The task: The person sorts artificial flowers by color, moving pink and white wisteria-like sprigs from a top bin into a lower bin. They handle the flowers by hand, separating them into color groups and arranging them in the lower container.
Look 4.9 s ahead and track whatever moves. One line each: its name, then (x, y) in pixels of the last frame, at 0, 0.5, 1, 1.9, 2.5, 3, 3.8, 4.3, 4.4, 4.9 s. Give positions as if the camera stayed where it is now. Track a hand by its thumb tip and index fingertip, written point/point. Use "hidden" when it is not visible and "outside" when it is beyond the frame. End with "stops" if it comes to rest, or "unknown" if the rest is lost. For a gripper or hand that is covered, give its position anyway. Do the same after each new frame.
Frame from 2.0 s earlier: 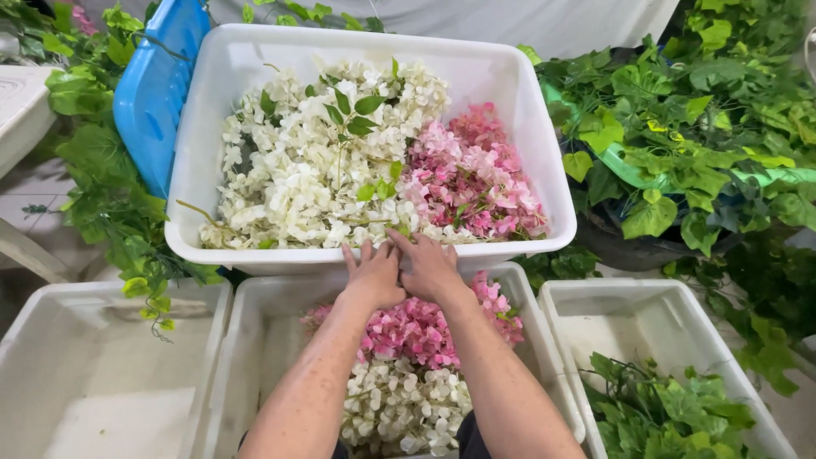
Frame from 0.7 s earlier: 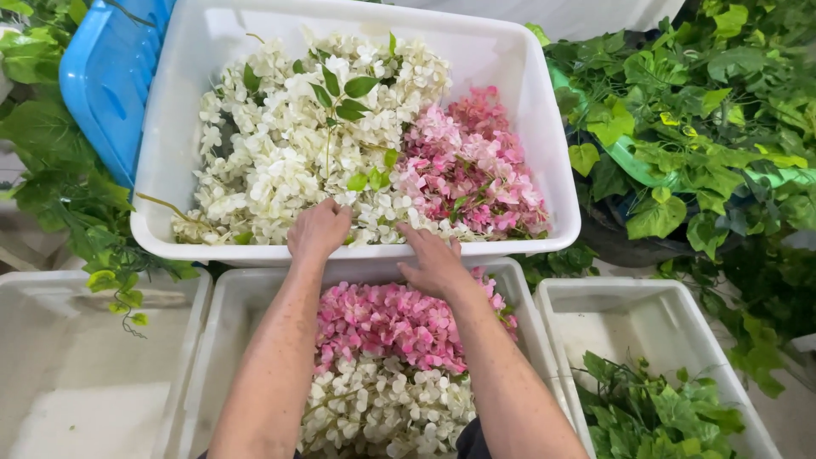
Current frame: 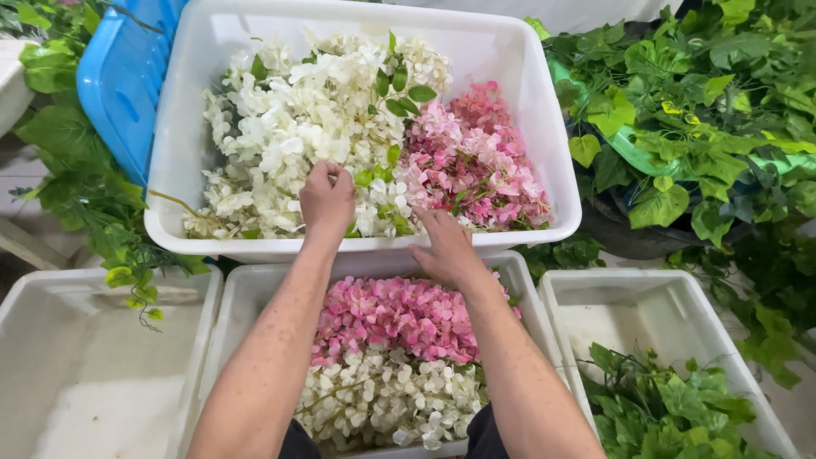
white artificial wisteria garland: (312, 121) (329, 128) (316, 131) (319, 139) (320, 137) (302, 132) (306, 129) (313, 136) (316, 133) (305, 132)
left hand: (346, 178)/(348, 180) (427, 288)/(422, 276) (450, 304)/(423, 303) (360, 242)/(358, 247) (352, 217)/(334, 224) (311, 219)/(288, 192) (288, 211)/(276, 184) (323, 215)/(309, 178) (323, 219)/(304, 187) (309, 224)/(304, 196)
right hand: (412, 249)/(414, 209) (396, 232)/(389, 224) (387, 224)/(386, 233) (385, 267)/(385, 273) (382, 311)/(368, 292) (422, 228)/(420, 226) (387, 243)/(392, 217) (361, 270)/(350, 267) (359, 285)/(351, 287) (346, 273)/(346, 274)

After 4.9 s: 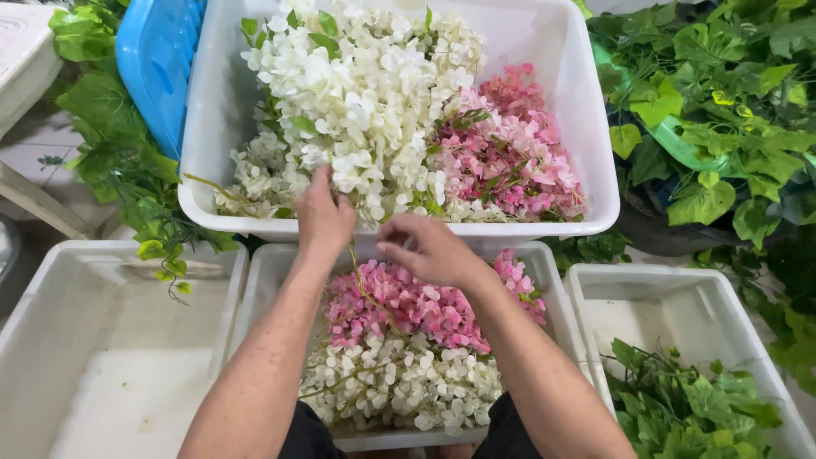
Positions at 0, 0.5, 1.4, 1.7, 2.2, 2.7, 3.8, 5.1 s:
white artificial wisteria garland: (351, 102) (361, 92) (405, 112) (415, 101) (392, 122) (389, 107) (425, 118) (422, 155)
left hand: (340, 201)/(335, 171) (392, 242)/(405, 208) (345, 195)/(337, 177) (334, 184)/(319, 173) (366, 203)/(365, 201) (342, 206)/(310, 160) (397, 226)/(404, 186) (377, 131)/(364, 119)
right hand: (379, 254)/(378, 255) (385, 127)/(425, 98) (520, 148)/(524, 138) (512, 146)/(527, 124) (445, 215)/(442, 182) (492, 172)/(488, 149) (491, 199)/(493, 192) (503, 304)/(480, 299)

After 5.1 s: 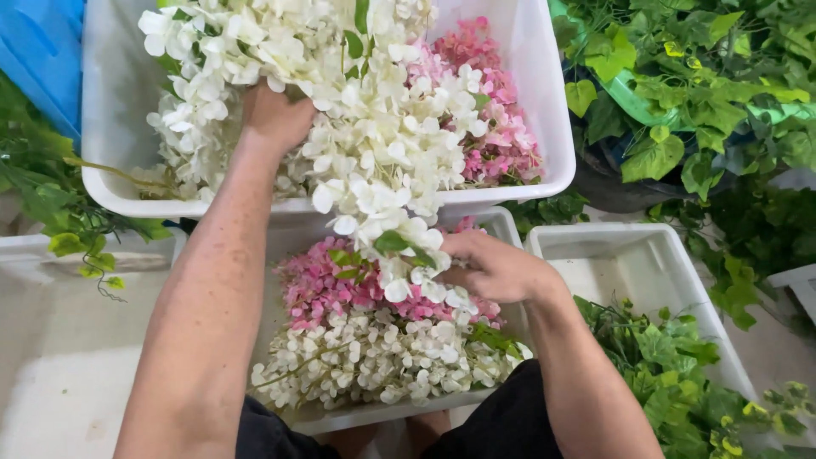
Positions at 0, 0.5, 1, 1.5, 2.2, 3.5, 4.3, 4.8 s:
white artificial wisteria garland: (363, 121) (409, 121) (378, 131) (345, 152) (332, 153) (371, 120) (365, 126) (330, 146)
left hand: (313, 96)/(298, 83) (289, 93)/(262, 61) (388, 195)/(371, 181) (353, 247)/(347, 227) (312, 207)/(297, 190) (392, 239)/(382, 229) (388, 235)/(372, 257) (335, 218)/(281, 195)
right hand: (458, 278)/(434, 275) (536, 223)/(524, 194) (399, 286)/(377, 266) (354, 197)/(369, 170) (385, 191)/(381, 185) (436, 196)/(438, 175) (414, 210)/(422, 171) (377, 236)/(367, 220)

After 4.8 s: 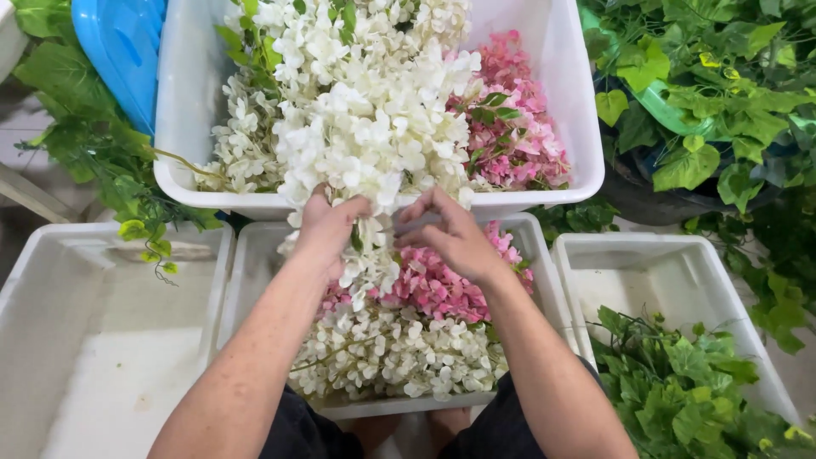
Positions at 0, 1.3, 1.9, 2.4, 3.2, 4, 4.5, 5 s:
white artificial wisteria garland: (370, 147) (375, 156) (397, 172) (346, 177) (344, 153) (334, 189) (327, 178) (330, 172)
left hand: (372, 212)/(324, 191) (400, 256)/(396, 253) (380, 294)/(411, 222) (305, 243)/(321, 233) (263, 205)/(283, 192) (277, 231)/(302, 222) (254, 184)/(269, 170) (284, 191)/(288, 183)
right hand: (409, 230)/(401, 215) (389, 154)/(405, 156) (423, 154)/(423, 145) (397, 211)/(399, 173) (436, 154)/(432, 135) (397, 192)/(392, 156) (416, 166)/(406, 154) (410, 164)/(405, 151)

